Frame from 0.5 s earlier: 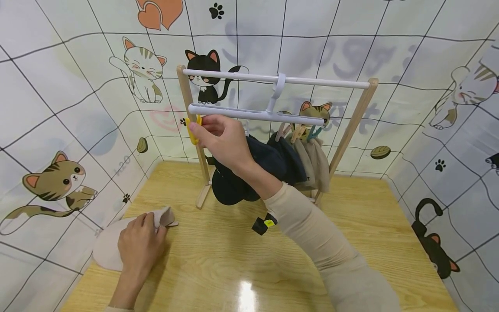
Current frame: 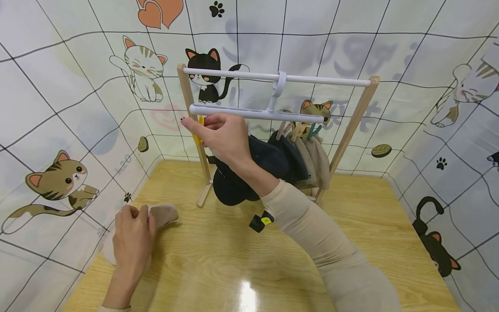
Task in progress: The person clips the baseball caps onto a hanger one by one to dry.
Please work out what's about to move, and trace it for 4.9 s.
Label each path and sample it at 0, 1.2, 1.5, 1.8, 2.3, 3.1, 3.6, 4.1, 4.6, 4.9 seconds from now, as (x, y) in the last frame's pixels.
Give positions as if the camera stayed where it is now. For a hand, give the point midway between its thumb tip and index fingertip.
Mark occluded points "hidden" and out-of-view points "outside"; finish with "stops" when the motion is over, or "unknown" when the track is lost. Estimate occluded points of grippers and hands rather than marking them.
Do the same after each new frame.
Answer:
pale pink baseball cap: (144, 225) (180, 198) (181, 192) (185, 185) (195, 183) (201, 183) (203, 185) stops
yellow clothes clip: (199, 129) (196, 136) stops
left hand: (150, 214) (163, 180) (164, 178) (169, 174) (180, 164) (189, 156) (191, 158) (194, 157) stops

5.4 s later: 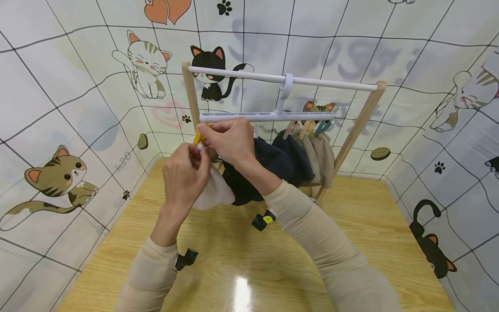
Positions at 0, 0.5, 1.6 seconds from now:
pale pink baseball cap: (212, 185) (214, 184) (219, 173)
yellow clothes clip: (199, 136) (200, 135) (207, 128)
left hand: (205, 152) (207, 151) (213, 144)
right hand: (203, 129) (204, 132) (263, 179)

